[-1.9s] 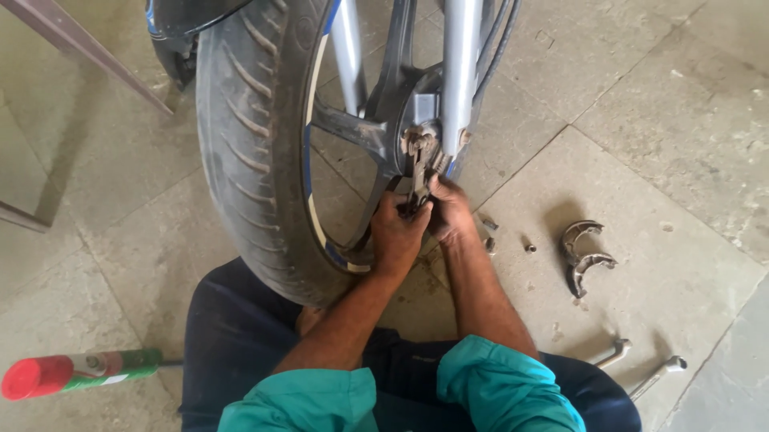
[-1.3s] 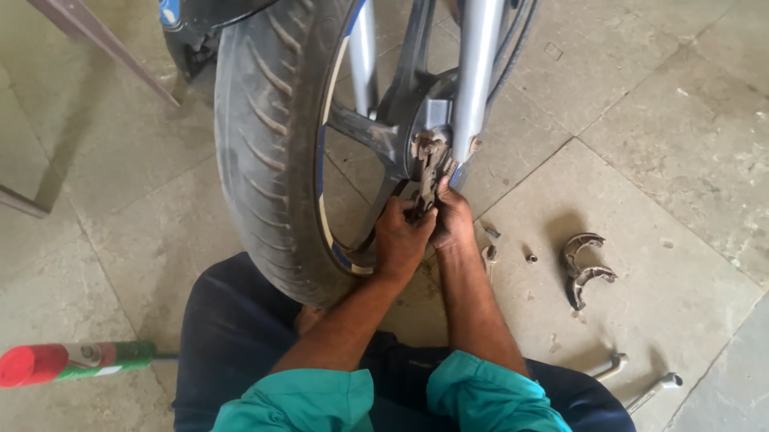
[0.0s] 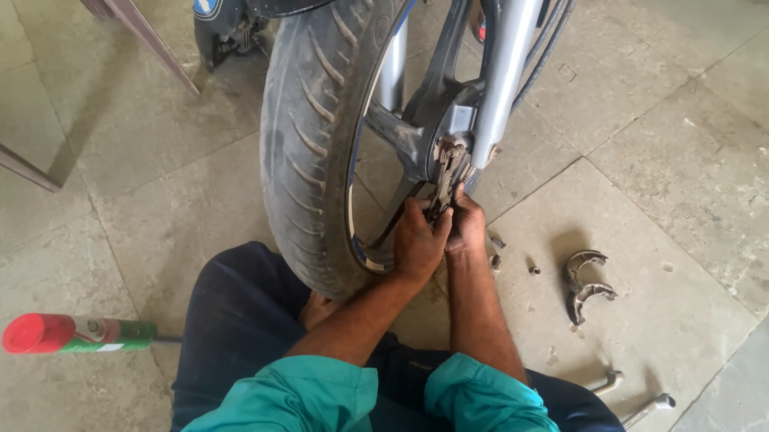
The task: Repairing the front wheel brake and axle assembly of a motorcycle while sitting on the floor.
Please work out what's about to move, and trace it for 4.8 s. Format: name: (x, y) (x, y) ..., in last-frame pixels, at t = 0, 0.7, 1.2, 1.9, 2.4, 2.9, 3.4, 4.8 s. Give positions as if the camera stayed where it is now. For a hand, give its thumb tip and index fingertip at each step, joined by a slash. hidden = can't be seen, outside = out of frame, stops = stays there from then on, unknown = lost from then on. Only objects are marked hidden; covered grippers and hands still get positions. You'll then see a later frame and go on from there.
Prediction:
right hand: (463, 182)/(446, 183) (464, 181)/(447, 180) (465, 180)/(448, 177) (464, 178)/(446, 180) (465, 179)/(448, 180) (464, 179)/(446, 180) (464, 178)/(447, 178) (451, 203)/(439, 194)

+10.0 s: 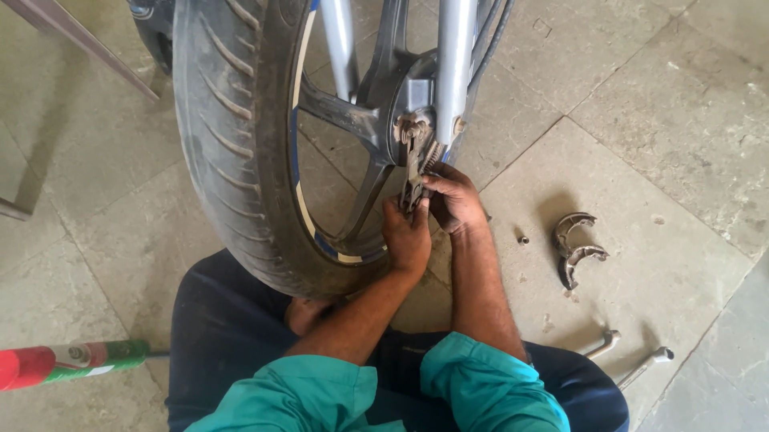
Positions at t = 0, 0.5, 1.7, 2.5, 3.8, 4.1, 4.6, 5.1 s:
right hand: (425, 178)/(418, 162) (424, 179)/(422, 164) (425, 177)/(419, 161) (428, 176)/(418, 162) (420, 182)/(417, 185) (422, 173)/(416, 181) (427, 169)/(424, 176) (428, 163)/(422, 168)

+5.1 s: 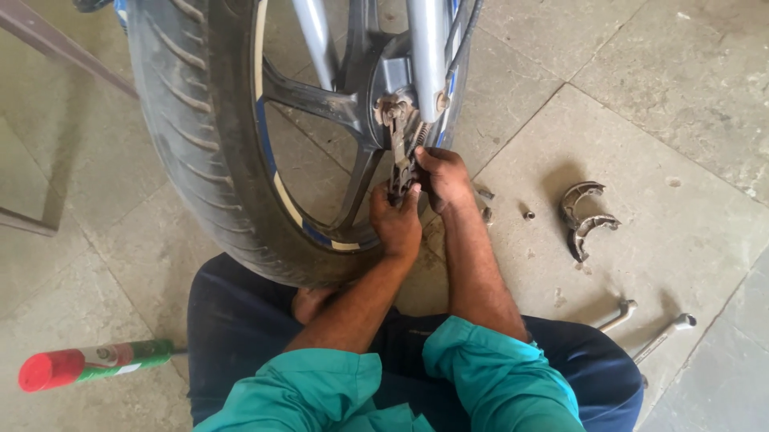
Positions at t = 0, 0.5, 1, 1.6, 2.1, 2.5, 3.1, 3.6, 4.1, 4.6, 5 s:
left hand: (418, 186)/(398, 185) (417, 182)/(401, 181) (417, 183)/(401, 184) (419, 184)/(406, 183) (417, 183)/(401, 178) (418, 183)/(400, 180) (414, 181)/(397, 184) (415, 182)/(398, 188) (418, 179)/(401, 179) (418, 175)/(404, 175) (423, 171)/(408, 168)
right hand: (419, 147)/(415, 153) (416, 151)/(412, 151) (416, 152)/(413, 148) (418, 150)/(414, 149) (416, 152)/(411, 152) (416, 149)/(410, 149) (413, 150)/(409, 150) (413, 151)/(409, 150) (410, 156)/(409, 153) (413, 154)/(410, 150) (420, 160)/(400, 160)

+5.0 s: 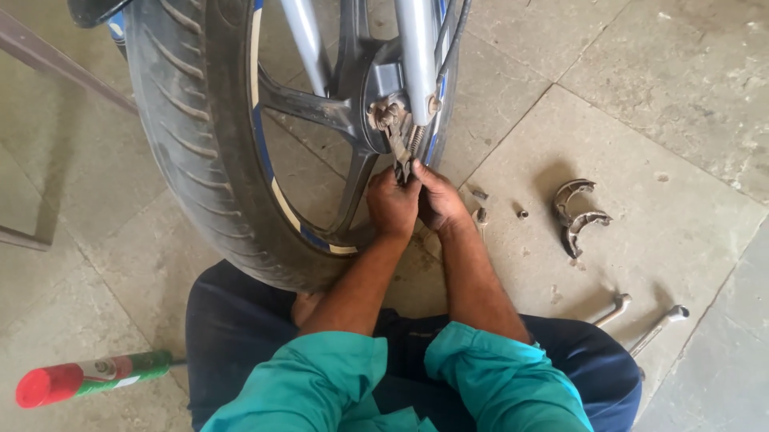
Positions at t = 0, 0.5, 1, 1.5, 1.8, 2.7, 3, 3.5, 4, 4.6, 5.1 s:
metal brake arm lever: (399, 146) (396, 141) (397, 145) (404, 164) (405, 156) (406, 160) stops
small dark adjuster nut: (482, 214) (482, 214) (482, 214) (482, 214) (482, 214) (482, 214) (482, 214) (482, 214) (450, 207) (404, 196) (405, 188)
left hand: (420, 173)/(405, 170) (417, 174)/(399, 155) (404, 192)/(375, 149) (376, 101)/(453, 71) (385, 158)/(449, 94) (390, 141)/(445, 89) (385, 156)/(440, 93) (384, 158)/(440, 96) (389, 151)/(443, 91) (393, 139)/(446, 89) (392, 148)/(450, 89)
right hand: (417, 162)/(397, 163) (417, 161)/(393, 163) (419, 156)/(402, 155) (422, 154)/(403, 158) (423, 154)/(403, 162) (427, 156)/(399, 164) (426, 165)/(403, 169) (518, 194)/(516, 201) (473, 201)/(486, 208) (403, 198)/(404, 201) (407, 189)/(399, 197)

